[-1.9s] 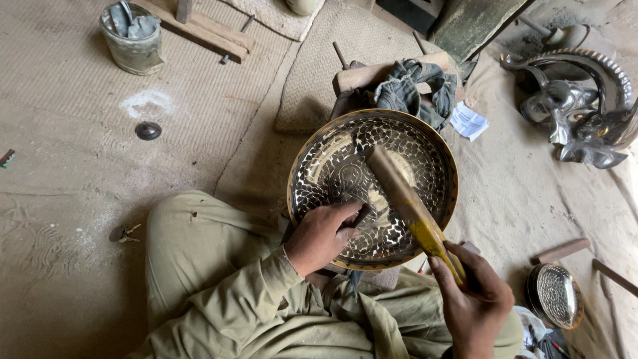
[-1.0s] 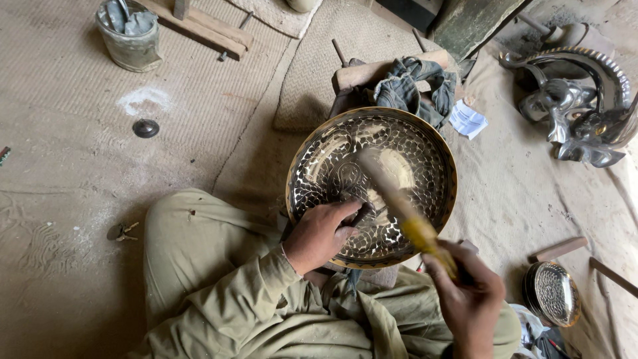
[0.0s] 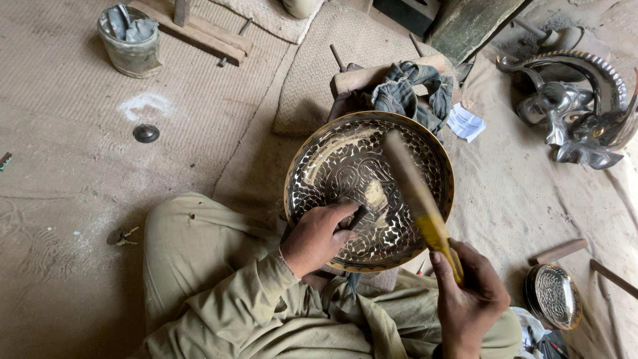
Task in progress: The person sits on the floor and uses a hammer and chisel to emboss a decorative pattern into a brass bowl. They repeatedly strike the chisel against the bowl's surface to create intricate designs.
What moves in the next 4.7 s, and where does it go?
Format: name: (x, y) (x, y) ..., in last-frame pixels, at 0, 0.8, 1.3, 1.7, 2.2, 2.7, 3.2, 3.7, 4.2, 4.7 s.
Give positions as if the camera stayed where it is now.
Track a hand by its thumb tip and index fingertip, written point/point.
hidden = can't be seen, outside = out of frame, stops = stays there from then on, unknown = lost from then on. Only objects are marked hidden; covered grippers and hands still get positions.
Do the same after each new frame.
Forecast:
wooden mallet stick with yellow band: (424, 206) (429, 219) (410, 196) (385, 218) (392, 217) (387, 219) (397, 211) (391, 217) (397, 211) (410, 205)
right hand: (443, 252)/(457, 239) (452, 268)/(469, 251) (423, 245)/(434, 223) (412, 259)/(416, 236) (421, 253)/(426, 236) (416, 256)/(421, 238) (425, 247)/(429, 232) (417, 252)/(419, 237) (428, 247)/(433, 237) (439, 244)/(444, 231)

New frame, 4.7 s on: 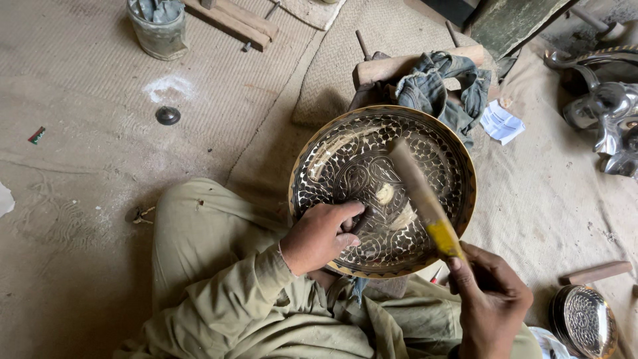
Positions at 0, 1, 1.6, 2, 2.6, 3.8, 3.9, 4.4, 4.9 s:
wooden mallet stick with yellow band: (432, 212) (457, 200) (409, 218) (420, 212) (416, 217) (404, 225) (434, 211) (411, 217) (403, 227)
right hand: (460, 260)/(467, 246) (442, 248)/(451, 223) (441, 250)/(436, 221) (444, 254)/(446, 217) (449, 248)/(447, 222) (437, 258)/(430, 229) (459, 250)/(464, 214) (448, 251)/(439, 242) (436, 256)/(432, 233)

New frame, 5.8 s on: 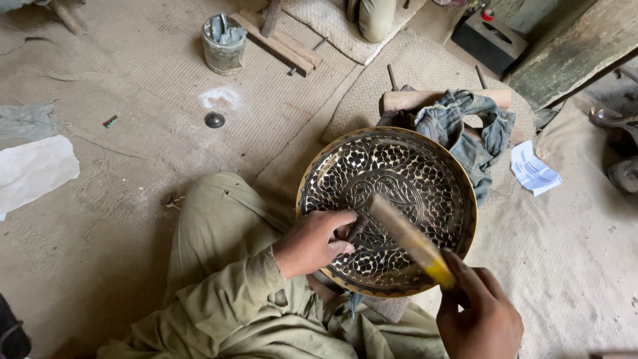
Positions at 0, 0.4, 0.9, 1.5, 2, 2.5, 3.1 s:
wooden mallet stick with yellow band: (416, 244) (430, 224) (401, 241) (402, 243) (415, 236) (409, 240) (403, 246)
right hand: (447, 285)/(446, 249) (448, 275)/(459, 235) (435, 281)/(428, 251) (435, 278)/(431, 255) (450, 276)/(447, 246) (446, 277)/(440, 251) (442, 279)/(433, 257)

